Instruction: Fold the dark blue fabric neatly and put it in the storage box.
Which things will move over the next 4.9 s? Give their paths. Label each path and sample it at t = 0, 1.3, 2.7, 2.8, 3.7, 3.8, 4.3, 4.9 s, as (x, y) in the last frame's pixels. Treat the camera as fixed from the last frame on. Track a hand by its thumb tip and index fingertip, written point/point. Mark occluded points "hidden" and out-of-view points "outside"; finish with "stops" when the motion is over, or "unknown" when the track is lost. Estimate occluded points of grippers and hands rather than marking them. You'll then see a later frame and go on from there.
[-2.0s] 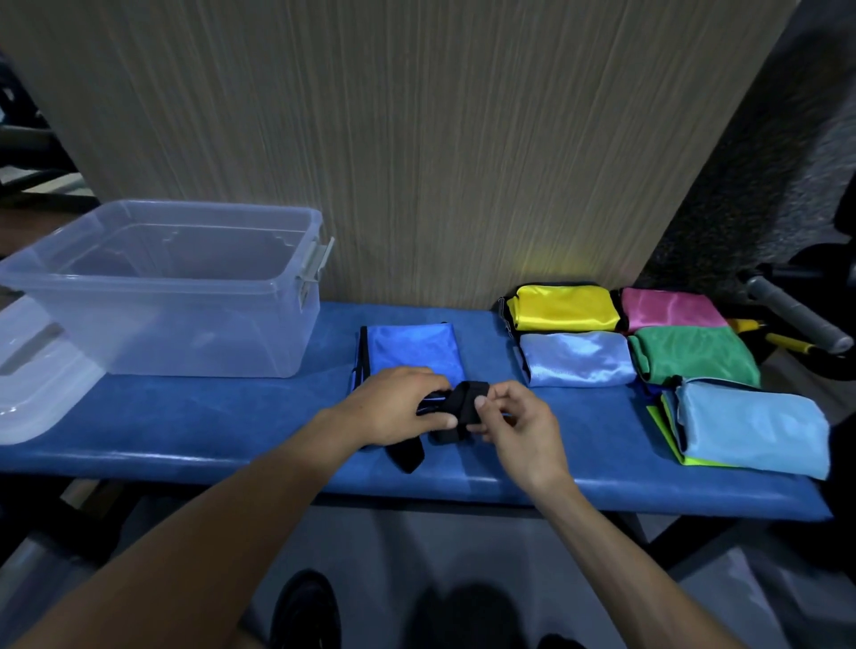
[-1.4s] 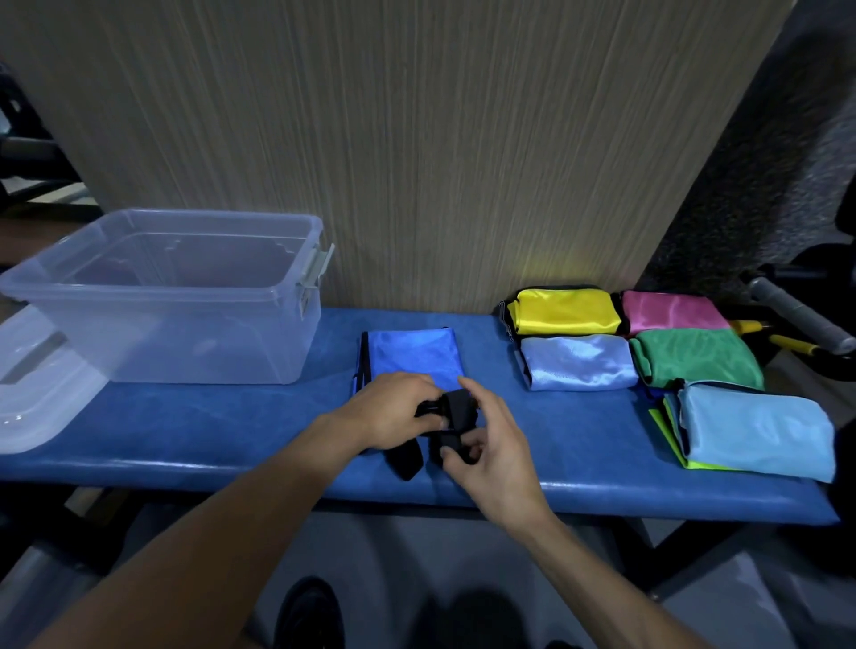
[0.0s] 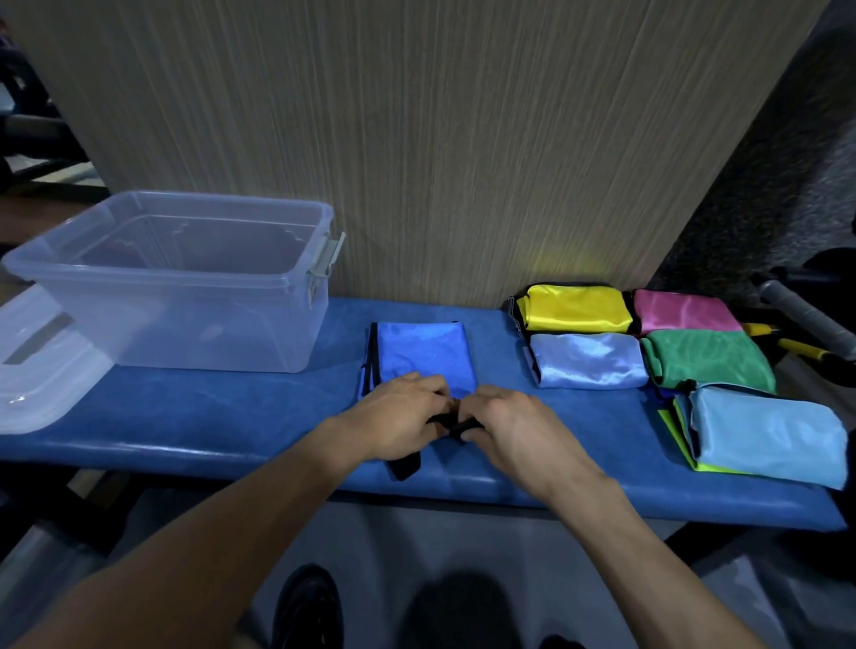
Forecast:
dark blue satin fabric with black straps: (421, 375) (416, 379) (413, 385) (411, 385) (420, 409) (419, 405) (410, 401) (409, 401)
left hand: (448, 423)/(454, 416) (367, 453)/(339, 428) (379, 409)/(375, 395) (383, 409)/(376, 408) (365, 384)/(355, 424) (357, 381)/(354, 420) (361, 368)/(352, 404) (361, 379)/(349, 413)
right hand: (466, 427)/(462, 419) (441, 419)/(430, 396) (414, 465)/(403, 402) (428, 460)/(413, 400) (462, 398)/(461, 406) (462, 382)/(461, 397) (455, 370)/(466, 372) (456, 368)/(465, 377)

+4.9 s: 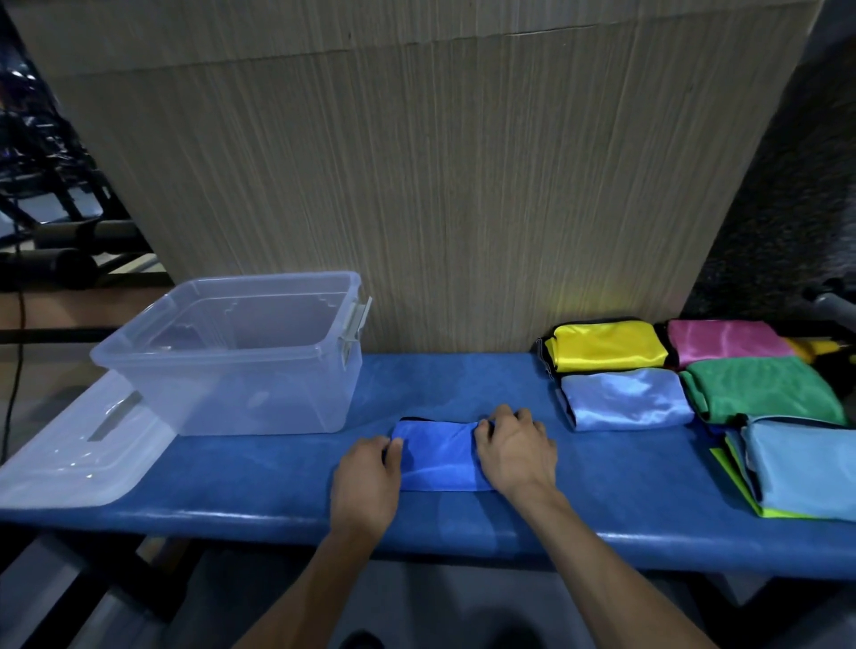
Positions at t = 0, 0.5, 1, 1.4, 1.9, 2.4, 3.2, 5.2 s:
dark blue satin fabric with black straps: (443, 455) (468, 456) (542, 447) (618, 386) (613, 399) (574, 427) (492, 559) (210, 359)
left hand: (395, 436)/(385, 471) (420, 449)/(404, 468) (496, 440)/(497, 453) (567, 380)/(568, 384) (586, 393)/(568, 398) (556, 400)/(548, 411) (447, 482)/(458, 448) (115, 342)/(114, 329)
right hand: (487, 418)/(497, 426) (508, 412)/(514, 425) (582, 401)/(585, 411) (659, 346)/(666, 343) (644, 374)/(649, 368) (597, 405)/(609, 402) (474, 534)/(462, 494) (228, 354)/(249, 378)

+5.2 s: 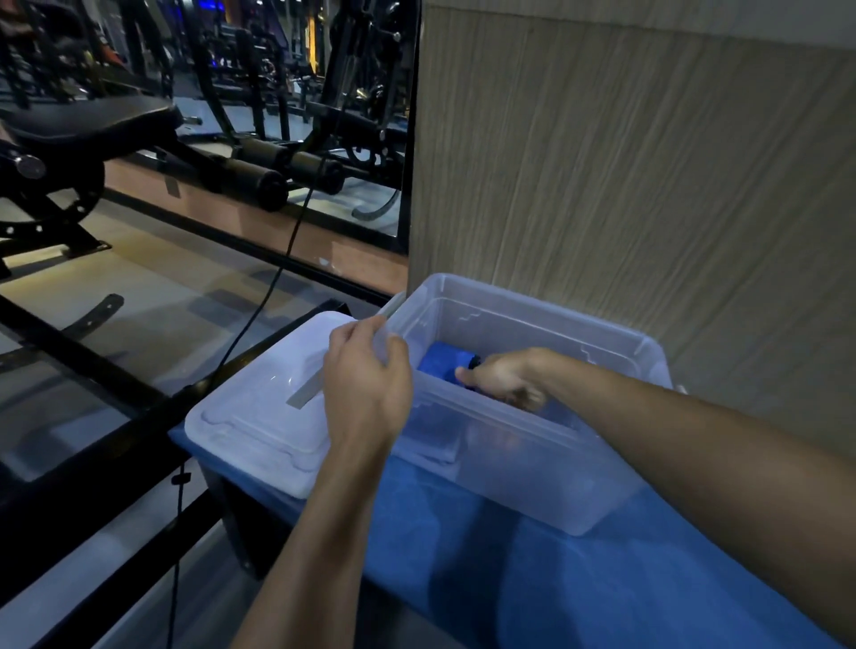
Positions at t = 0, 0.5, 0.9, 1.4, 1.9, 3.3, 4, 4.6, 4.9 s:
dark blue satin fabric with black straps: (444, 375) (464, 383) (464, 383) (464, 383) (464, 383) hidden hidden hidden hidden
yellow and black folded fabrics: outside outside outside outside (706, 353) (438, 353) stops
left hand: (389, 335)/(382, 314) (640, 421)/(636, 426) (734, 467)/(706, 464) (727, 472)/(714, 468) (480, 361)/(490, 350) (363, 333)/(373, 311) outside outside outside
right hand: (459, 373)/(472, 410) outside outside outside (759, 378)/(719, 344) (421, 390)/(416, 380) outside outside outside

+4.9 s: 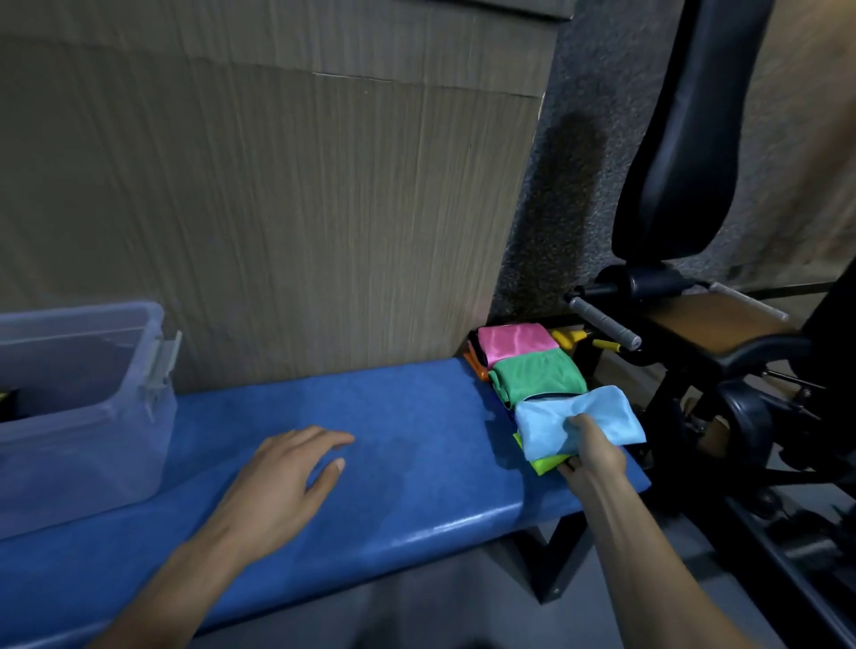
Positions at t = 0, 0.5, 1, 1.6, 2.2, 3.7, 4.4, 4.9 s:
light blue and lime folded fabrics: (576, 424) (317, 410) (16, 346) outside outside outside stops
green and blue folded fabrics: (538, 376) (538, 376) hidden hidden hidden (535, 375) (159, 346) (22, 369)
left hand: (341, 459)/(353, 442) (189, 380)/(255, 401) outside outside outside (351, 426)/(360, 419) (120, 381)/(100, 353) outside
right hand: (566, 420)/(575, 430) (309, 416)/(296, 388) outside outside outside (523, 368)/(543, 384) (180, 348)/(162, 330) outside

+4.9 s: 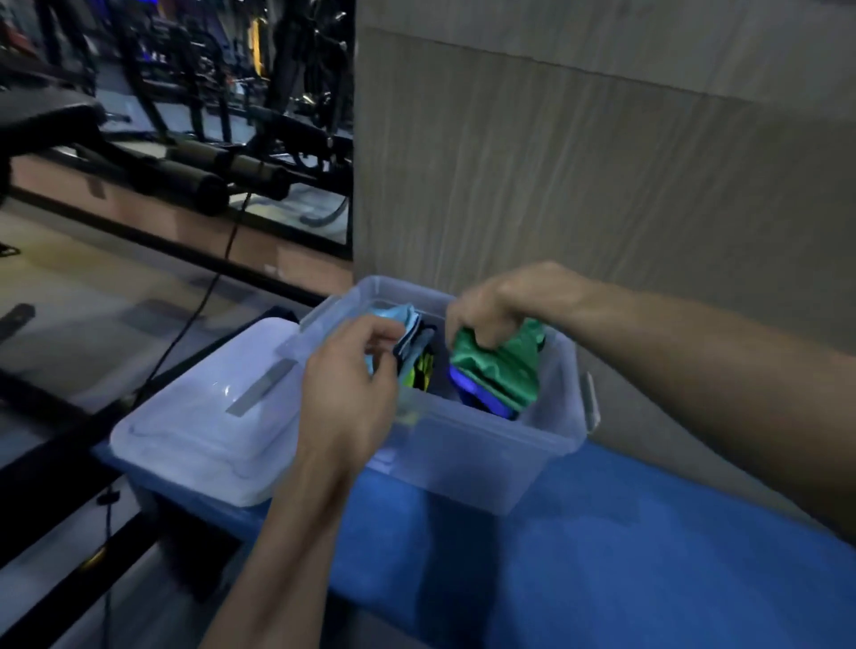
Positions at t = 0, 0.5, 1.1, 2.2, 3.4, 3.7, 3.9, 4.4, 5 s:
green and blue folded fabrics: (496, 365) (458, 422) (448, 441) (600, 612) stops
pink and orange folded fabrics: hidden hidden hidden outside (559, 338) (491, 384) (452, 410) (447, 417) (643, 554)
left hand: (378, 348)/(402, 331) (377, 345)/(401, 331) (412, 373)/(433, 361) (789, 548)/(779, 543) (439, 388)/(449, 383) (404, 372)/(416, 373) (393, 364)/(410, 364) (404, 373)/(419, 376) (305, 459)/(269, 441)
right hand: (479, 342)/(450, 367) (466, 429)/(438, 408) (432, 457)/(436, 387) outside (588, 305)/(554, 317) (481, 351)/(447, 372) (438, 389)/(429, 381) (446, 440)/(444, 386) (410, 413)/(432, 413)

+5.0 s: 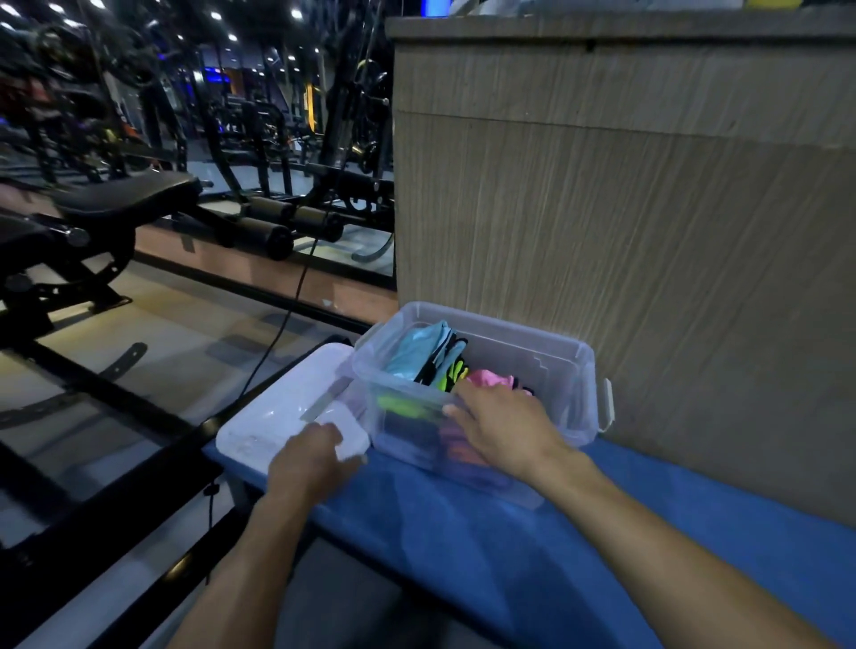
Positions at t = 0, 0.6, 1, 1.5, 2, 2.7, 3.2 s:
clear plastic storage box: (475, 401) (615, 491) (644, 509) (645, 511) (638, 516) stops
translucent white lid with gray handle: (297, 412) (323, 430) (351, 432) (396, 388) (690, 373) (667, 457) (658, 448)
left hand: (362, 453)/(334, 440) (357, 528)/(334, 493) (358, 518)/(350, 480) (351, 455)/(344, 426) (522, 470)/(544, 442) (523, 474)/(531, 459) (545, 422)/(519, 418)
right hand: (444, 409)/(463, 411) (595, 502)/(602, 506) (634, 522)/(628, 513) (632, 523)/(626, 516) outside/(838, 392) (820, 527)/outside (792, 520)/(813, 555)

